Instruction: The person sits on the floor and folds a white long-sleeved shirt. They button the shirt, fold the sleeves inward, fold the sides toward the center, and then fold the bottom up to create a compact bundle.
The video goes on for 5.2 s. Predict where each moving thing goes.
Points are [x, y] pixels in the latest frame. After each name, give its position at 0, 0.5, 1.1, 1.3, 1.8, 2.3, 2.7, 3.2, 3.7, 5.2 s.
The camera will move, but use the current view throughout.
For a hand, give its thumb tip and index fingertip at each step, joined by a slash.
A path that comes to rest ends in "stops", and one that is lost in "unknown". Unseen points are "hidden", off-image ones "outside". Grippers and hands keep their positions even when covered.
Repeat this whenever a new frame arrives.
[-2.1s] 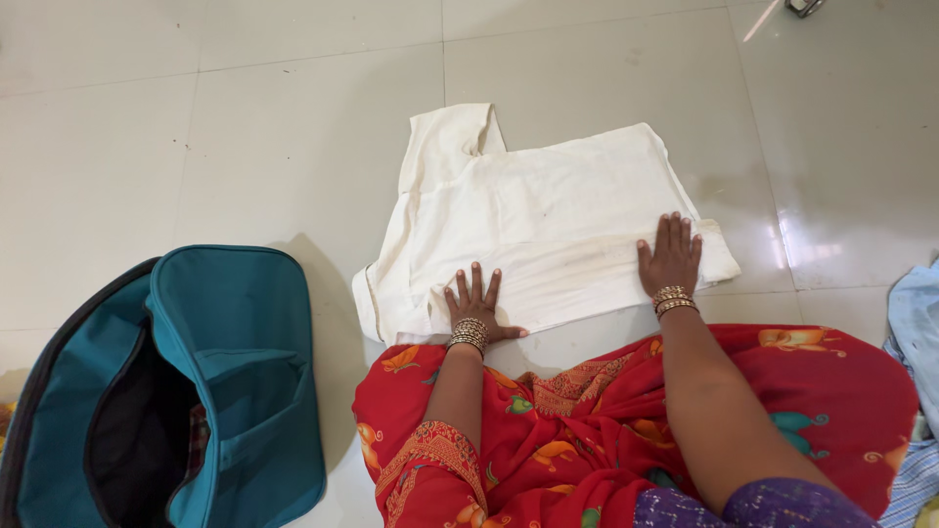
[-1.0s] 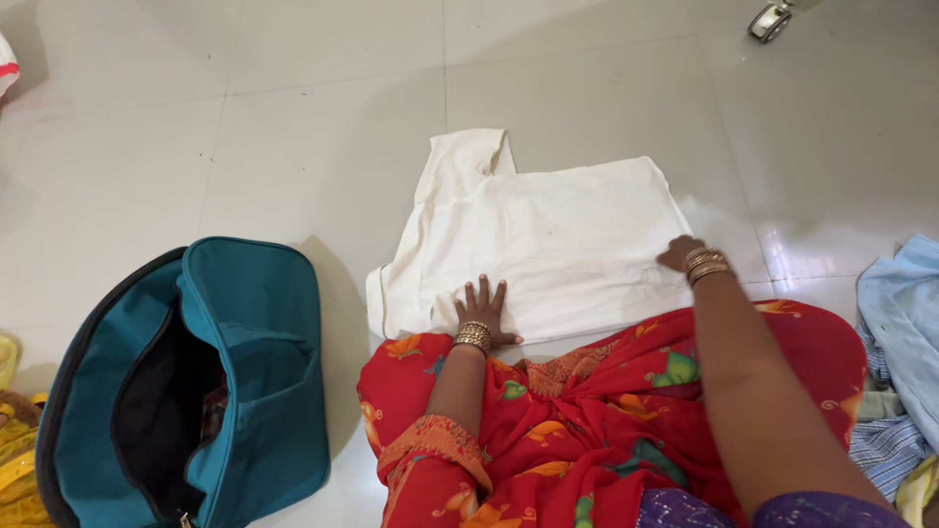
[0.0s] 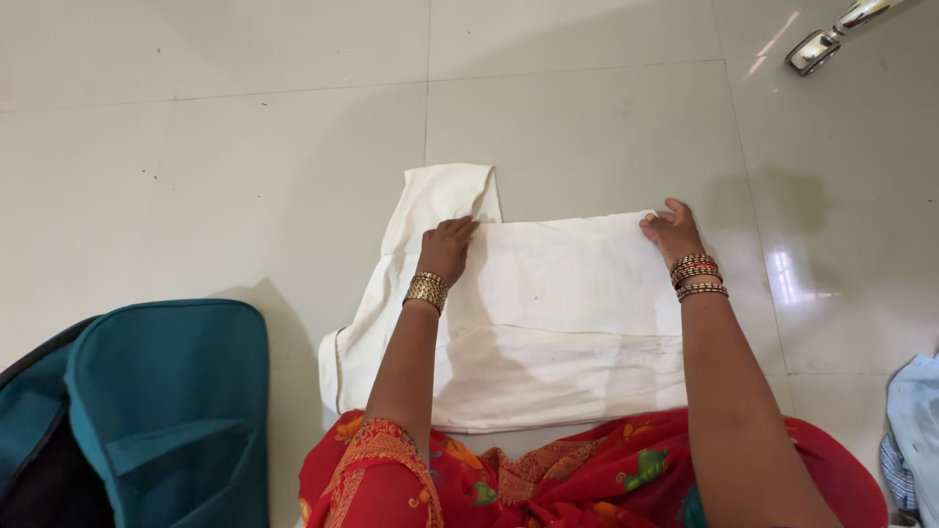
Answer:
white long-sleeved shirt: [521, 315] [524, 325] [527, 330] [536, 344] [546, 373] [556, 383] [548, 385] [534, 387] [523, 373] [502, 477]
left hand: [465, 241]/[476, 222] [451, 239]/[459, 228] [452, 254]/[447, 249] [449, 271]/[439, 267] [467, 393]/[466, 389] [449, 396]/[446, 393] [471, 410]/[460, 395] [471, 415]/[458, 400] [486, 411]/[474, 396] [427, 339]/[396, 314]
right hand: [649, 216]/[665, 201] [642, 238]/[653, 245] [652, 238]/[667, 244] [684, 234]/[690, 240] [715, 332]/[722, 335] [715, 342]/[719, 349] [707, 328]/[723, 317] [633, 308]/[634, 315] [510, 289]/[519, 280] outside

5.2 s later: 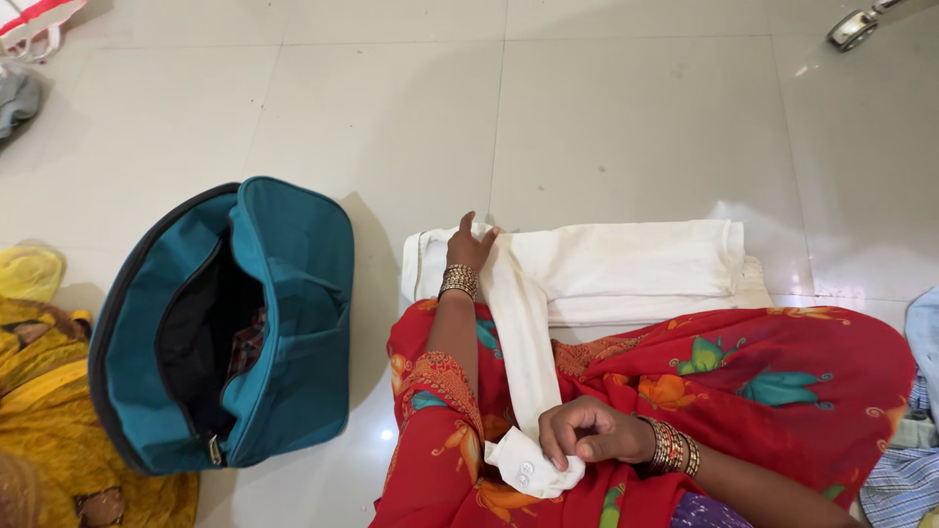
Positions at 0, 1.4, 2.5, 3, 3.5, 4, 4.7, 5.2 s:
left hand: [497, 232]/[471, 213] [440, 238]/[445, 211] [490, 261]/[494, 262] [482, 240]/[492, 270] [488, 274]/[481, 273] [474, 261]/[467, 261] stops
right hand: [582, 453]/[586, 459] [568, 419]/[566, 418] [543, 471]/[500, 425] [770, 178]/[776, 150] [747, 195]/[758, 159] [719, 249]/[727, 248] [696, 228]/[706, 220] [718, 216]/[706, 217]

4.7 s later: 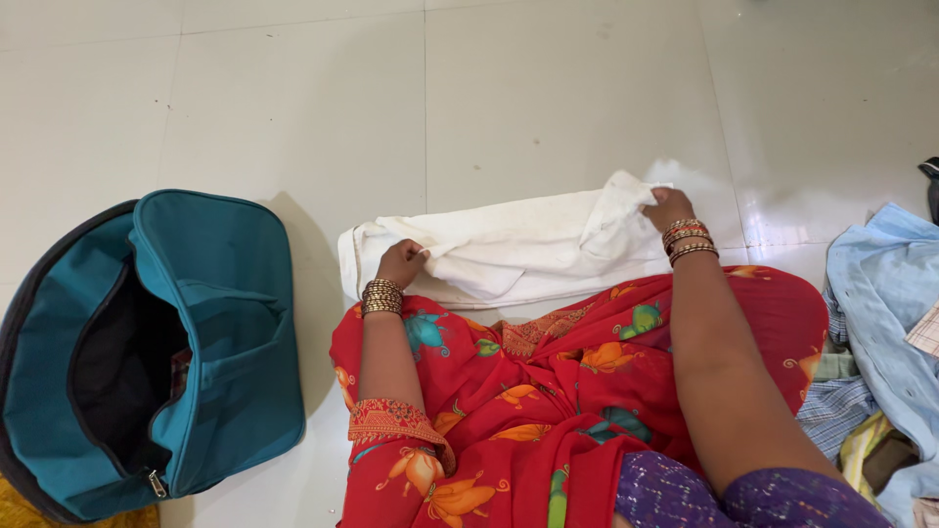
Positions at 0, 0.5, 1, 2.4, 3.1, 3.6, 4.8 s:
left hand: [427, 253]/[420, 256] [430, 255]/[420, 253] [432, 253]/[423, 241] [429, 263]/[413, 248] [424, 252]/[423, 250] [413, 276]/[412, 264] [433, 242]/[422, 251]
right hand: [637, 208]/[647, 198] [656, 194]/[646, 196] [650, 190]/[663, 190] [649, 208]/[666, 203] [659, 204]/[671, 203] [655, 208]/[669, 205] [662, 204]/[671, 205]

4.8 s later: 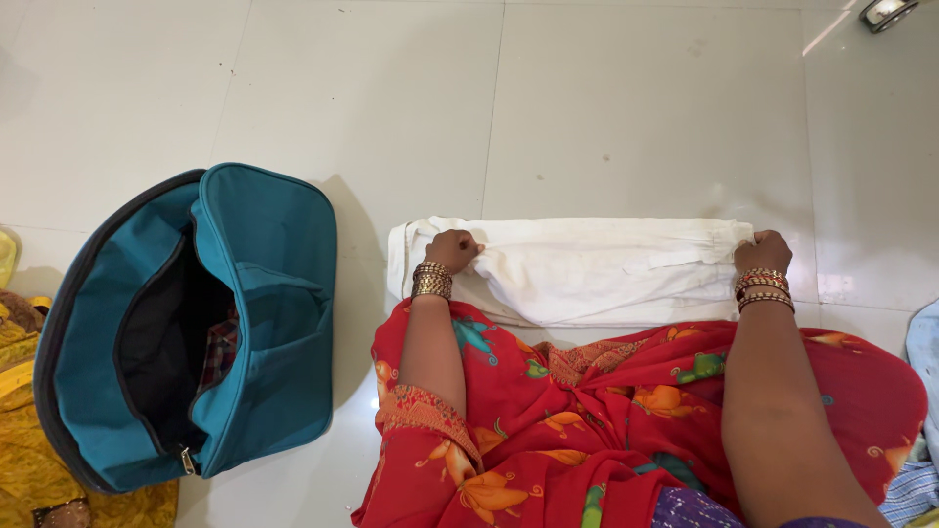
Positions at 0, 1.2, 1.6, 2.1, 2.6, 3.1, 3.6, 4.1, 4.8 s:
white long-sleeved shirt: [578, 271] [570, 274] [577, 265] [580, 259] [582, 248] stops
left hand: [483, 248]/[470, 255] [472, 213]/[465, 216] [443, 194]/[440, 200] [466, 239]/[465, 224] [483, 220]/[477, 230] [473, 216]/[462, 218] [464, 205]/[455, 207] [520, 227]/[505, 212] [517, 262]/[495, 201]
right hand: [739, 237]/[748, 239] [737, 245]/[746, 236] [614, 242]/[624, 224] [599, 242]/[609, 212] stops

